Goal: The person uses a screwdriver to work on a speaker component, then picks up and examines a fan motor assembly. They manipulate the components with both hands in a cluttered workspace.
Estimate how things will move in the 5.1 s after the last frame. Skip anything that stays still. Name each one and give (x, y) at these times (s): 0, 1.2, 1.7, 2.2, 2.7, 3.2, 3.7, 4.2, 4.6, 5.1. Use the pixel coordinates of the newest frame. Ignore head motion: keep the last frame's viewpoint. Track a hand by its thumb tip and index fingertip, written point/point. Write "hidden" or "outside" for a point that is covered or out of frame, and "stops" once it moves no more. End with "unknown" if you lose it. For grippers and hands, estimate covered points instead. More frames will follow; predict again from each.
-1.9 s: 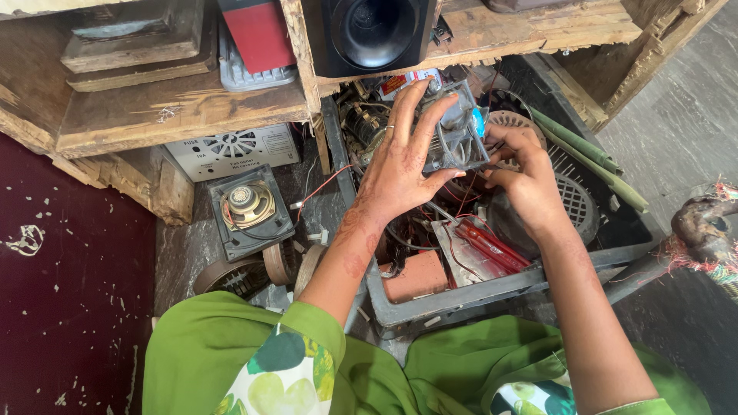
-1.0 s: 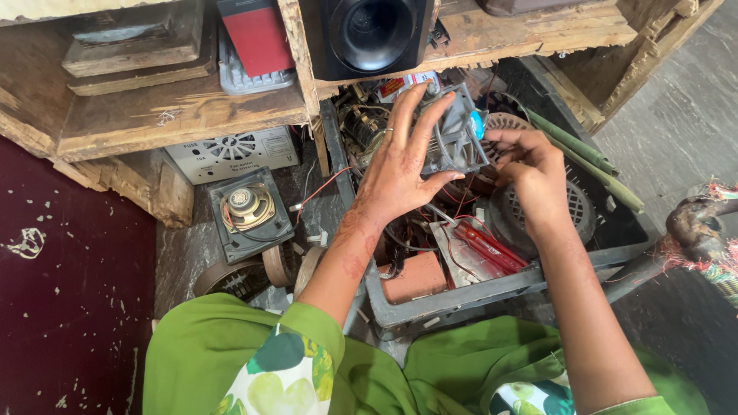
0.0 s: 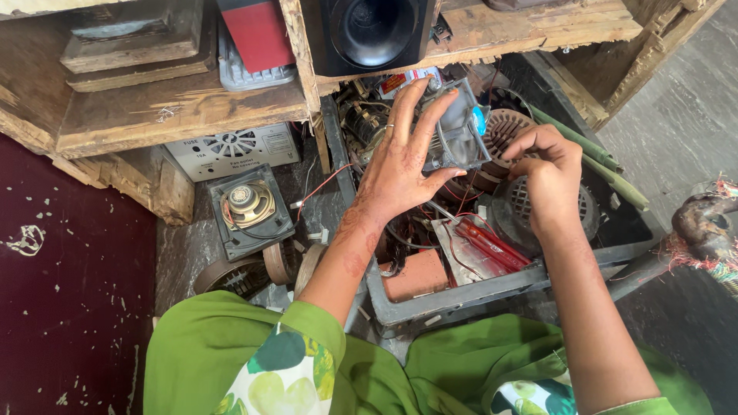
right hand: (514, 172)/(510, 156) (516, 170)/(519, 154) (514, 166)/(504, 136) (495, 175)/(484, 132) (517, 173)/(513, 158) (507, 170)/(494, 133) (500, 177)/(490, 143) (511, 168)/(509, 152) (511, 168)/(507, 151) (499, 169)/(491, 124)

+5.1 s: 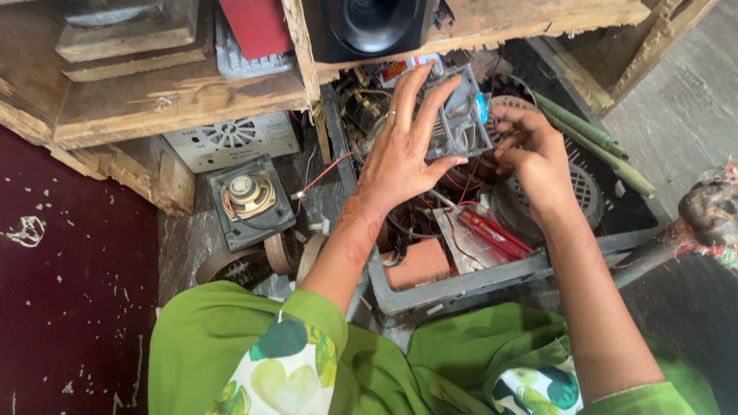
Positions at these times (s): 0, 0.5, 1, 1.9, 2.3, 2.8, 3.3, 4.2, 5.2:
right hand: (502, 158)/(494, 113) (532, 150)/(524, 146) (515, 151)/(510, 140) (512, 160)/(499, 139) (514, 154)/(502, 122) (520, 153)/(515, 143) (504, 160)/(489, 122) (544, 149)/(537, 134) (500, 159)/(488, 121)

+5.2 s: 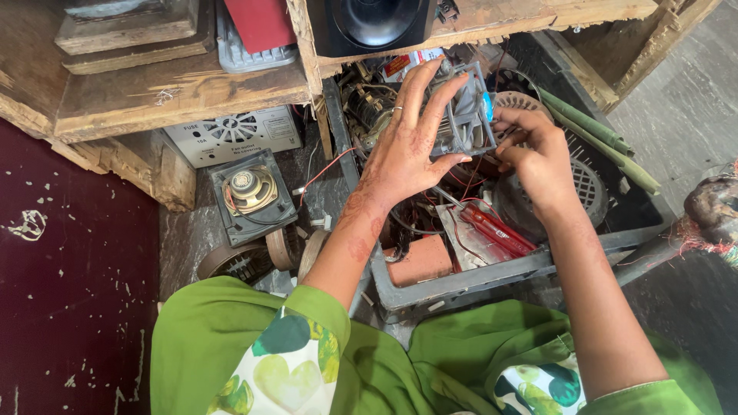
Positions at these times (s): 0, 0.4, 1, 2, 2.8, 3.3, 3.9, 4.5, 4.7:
right hand: (503, 156)/(491, 117) (541, 152)/(533, 142) (525, 152)/(512, 134) (555, 146)/(541, 140) (510, 151)/(496, 117) (498, 155)/(491, 122) (505, 159)/(489, 123) (500, 157)/(493, 116) (515, 160)/(499, 138)

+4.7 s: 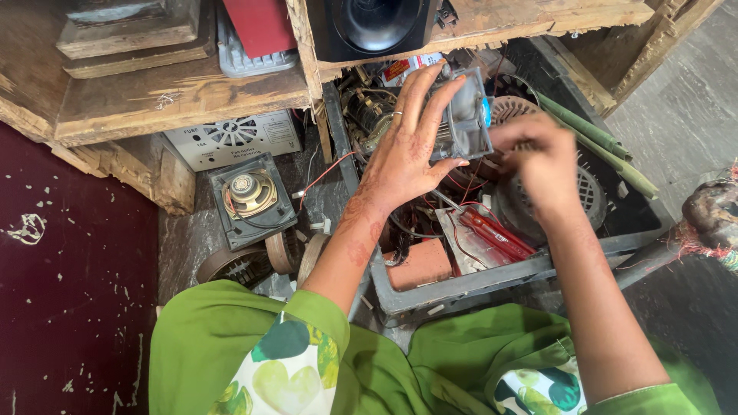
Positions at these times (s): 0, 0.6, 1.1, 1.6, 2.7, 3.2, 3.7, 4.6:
right hand: (514, 163)/(498, 142) (532, 155)/(518, 146) (522, 155)/(512, 142) (516, 162)/(500, 143) (537, 149)/(528, 133) (526, 164)/(513, 127) (516, 157)/(506, 142) (549, 147)/(545, 132)

